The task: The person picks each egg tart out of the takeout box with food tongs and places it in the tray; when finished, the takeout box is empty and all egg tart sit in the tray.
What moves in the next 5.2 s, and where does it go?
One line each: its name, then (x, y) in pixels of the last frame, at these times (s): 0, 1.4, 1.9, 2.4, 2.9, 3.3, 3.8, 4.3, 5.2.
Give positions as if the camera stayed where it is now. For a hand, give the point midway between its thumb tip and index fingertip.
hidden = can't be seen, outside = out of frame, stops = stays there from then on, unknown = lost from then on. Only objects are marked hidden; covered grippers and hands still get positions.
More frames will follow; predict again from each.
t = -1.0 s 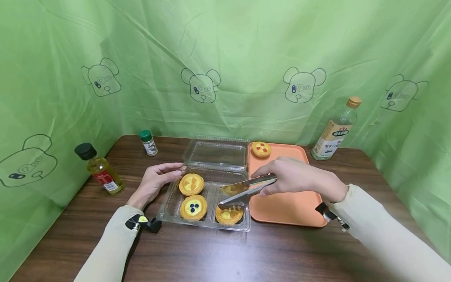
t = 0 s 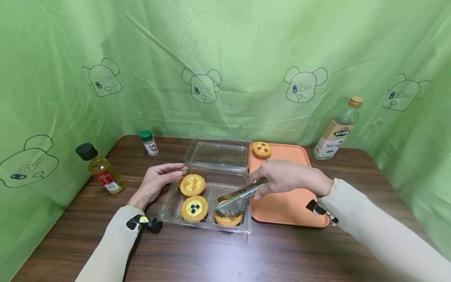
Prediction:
metal food tongs: (244, 193) (258, 175) (275, 165) (296, 155) (309, 152) (312, 152) (313, 149) (303, 142) (243, 177)
egg tart with yellow fruit pieces: (229, 214) (237, 192) (251, 177) (272, 161) (286, 155) (288, 153) stops
right hand: (252, 197) (266, 180) (283, 168) (303, 158) (314, 155) (316, 155) (317, 151) (310, 147) (251, 178)

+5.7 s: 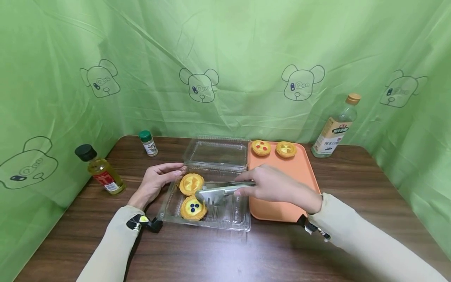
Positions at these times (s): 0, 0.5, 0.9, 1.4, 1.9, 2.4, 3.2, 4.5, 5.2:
metal food tongs: (226, 189) (220, 194) (217, 196) (218, 197) (226, 191) (243, 173) (282, 153) (288, 164) (292, 163)
egg tart with blueberries: (194, 208) (192, 208) (191, 208) (192, 208) (198, 201) (212, 179) (253, 150) (263, 163) (261, 164)
right hand: (233, 188) (228, 194) (224, 197) (224, 197) (233, 191) (252, 177) (291, 155) (295, 168) (298, 165)

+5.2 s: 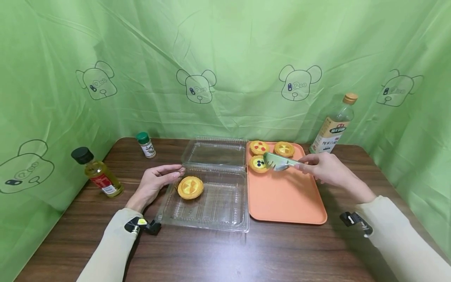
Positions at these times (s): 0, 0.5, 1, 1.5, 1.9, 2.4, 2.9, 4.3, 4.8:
metal food tongs: (290, 163) (288, 154) (252, 163) (224, 179) (218, 183) (212, 184) (209, 184) (230, 171) (254, 165)
egg tart with yellow fruit pieces: (190, 188) (190, 188) (190, 188) (190, 188) (190, 188) (189, 188) (188, 188) (202, 174) (226, 165)
right hand: (297, 165) (294, 158) (258, 166) (232, 177) (224, 180) (219, 182) (217, 182) (236, 172) (261, 170)

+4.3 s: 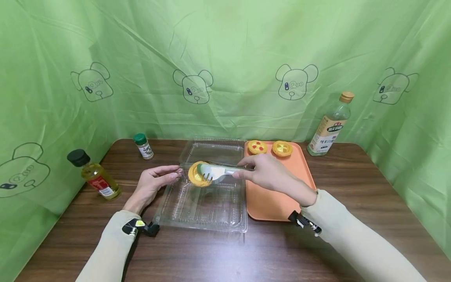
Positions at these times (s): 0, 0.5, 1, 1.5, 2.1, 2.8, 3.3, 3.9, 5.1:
metal food tongs: (228, 171) (252, 165) (278, 163) (301, 162) (310, 164) (309, 169) (308, 169) (311, 169) (314, 166)
egg tart with yellow fruit pieces: (200, 174) (224, 165) (249, 160) (275, 157) (286, 157) (284, 163) stops
right hand: (234, 172) (259, 169) (286, 169) (308, 166) (318, 167) (316, 172) (315, 174) (318, 173) (322, 171)

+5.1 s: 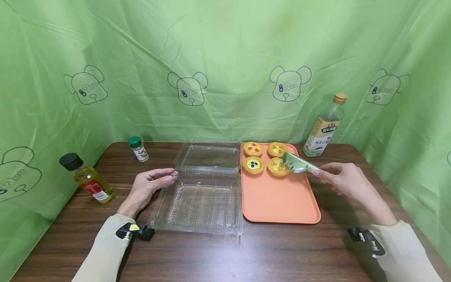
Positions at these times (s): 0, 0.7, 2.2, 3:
metal food tongs: (309, 167) (325, 161) (338, 189) (339, 190)
right hand: (317, 171) (334, 166) (341, 183) (342, 183)

